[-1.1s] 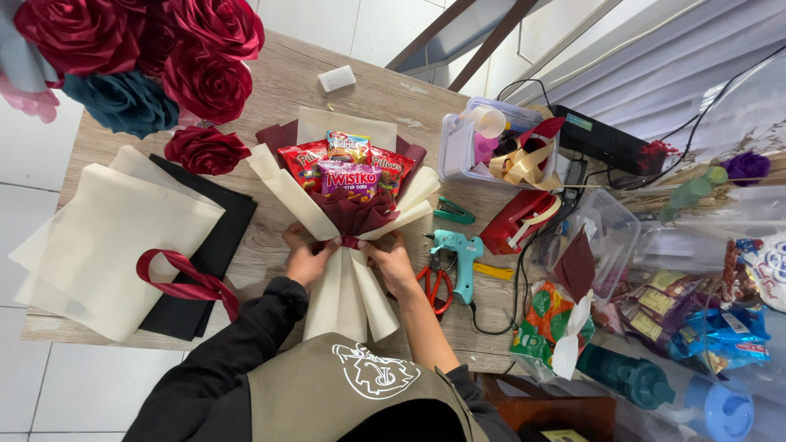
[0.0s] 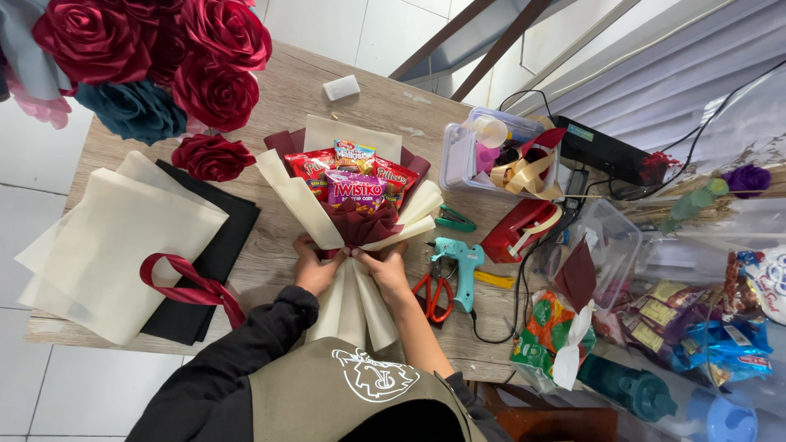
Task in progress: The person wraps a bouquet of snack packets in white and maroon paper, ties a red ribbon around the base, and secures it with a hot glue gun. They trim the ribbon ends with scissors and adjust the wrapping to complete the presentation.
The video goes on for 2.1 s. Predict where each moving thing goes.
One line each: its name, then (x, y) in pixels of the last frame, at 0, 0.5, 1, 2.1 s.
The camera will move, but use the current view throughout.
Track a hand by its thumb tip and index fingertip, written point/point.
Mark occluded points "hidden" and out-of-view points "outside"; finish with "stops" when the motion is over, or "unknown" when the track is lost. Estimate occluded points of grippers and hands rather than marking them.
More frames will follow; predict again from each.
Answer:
snack bouquet wrapped in white and maroon paper: (354, 222) (352, 225) (337, 231) (324, 243)
left hand: (345, 242)/(313, 237) (346, 254)/(314, 248) (347, 275)/(290, 249) (277, 270)/(288, 225)
right hand: (347, 248)/(391, 234) (349, 251)/(386, 236) (327, 274)/(346, 262) (405, 239)/(423, 217)

